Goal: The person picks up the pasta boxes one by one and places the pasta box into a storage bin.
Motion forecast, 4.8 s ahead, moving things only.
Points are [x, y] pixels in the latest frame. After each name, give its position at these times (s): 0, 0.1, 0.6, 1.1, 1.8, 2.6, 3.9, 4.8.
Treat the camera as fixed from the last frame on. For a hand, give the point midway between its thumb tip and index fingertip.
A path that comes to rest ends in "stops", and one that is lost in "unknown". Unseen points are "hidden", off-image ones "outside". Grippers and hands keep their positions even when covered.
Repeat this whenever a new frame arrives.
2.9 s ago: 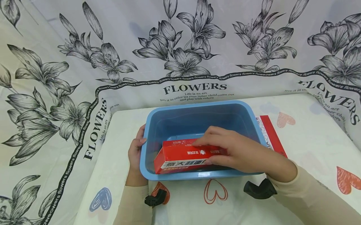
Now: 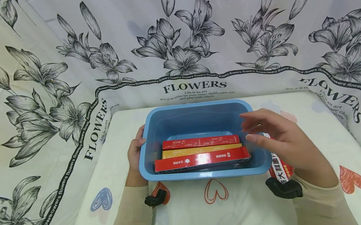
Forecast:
red and white pasta box: [278, 159] [278, 159] [278, 159] [278, 159] [278, 159] [278, 159] [278, 159] [279, 151]
right hand: [245, 130] [248, 129] [263, 122] [272, 113] [270, 109] [273, 109] [274, 117] [271, 127]

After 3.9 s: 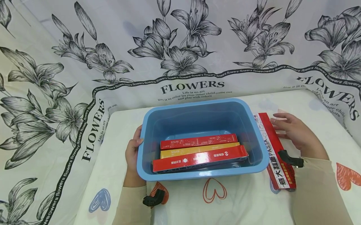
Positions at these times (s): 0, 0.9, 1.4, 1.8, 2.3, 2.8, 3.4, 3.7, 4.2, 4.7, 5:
red and white pasta box: [274, 149] [274, 149] [273, 150] [273, 150] [273, 150] [274, 149] [275, 146] [274, 143] [274, 139] [275, 137] [276, 135]
right hand: [271, 116] [269, 126] [267, 125] [263, 127] [262, 130] [263, 128] [267, 124] [268, 121] [273, 117] [275, 115] [276, 115]

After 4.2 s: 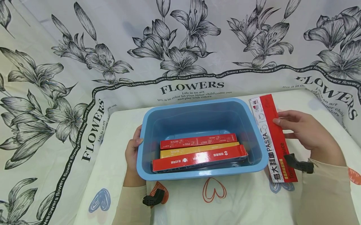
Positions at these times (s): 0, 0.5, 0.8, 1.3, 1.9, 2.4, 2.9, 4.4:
red and white pasta box: [272, 137] [273, 135] [273, 133] [272, 128] [272, 123] [274, 119] [274, 117] [277, 114]
right hand: [272, 117] [274, 115] [275, 114] [278, 112] [280, 108] [285, 108] [286, 109] [292, 110]

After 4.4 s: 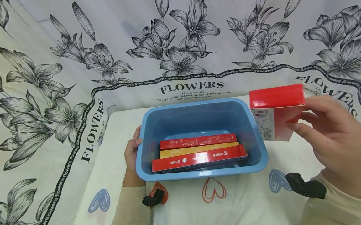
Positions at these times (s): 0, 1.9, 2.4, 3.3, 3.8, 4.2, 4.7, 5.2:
red and white pasta box: [276, 114] hidden hidden [208, 119] [199, 123] [194, 120] [194, 126] [192, 131]

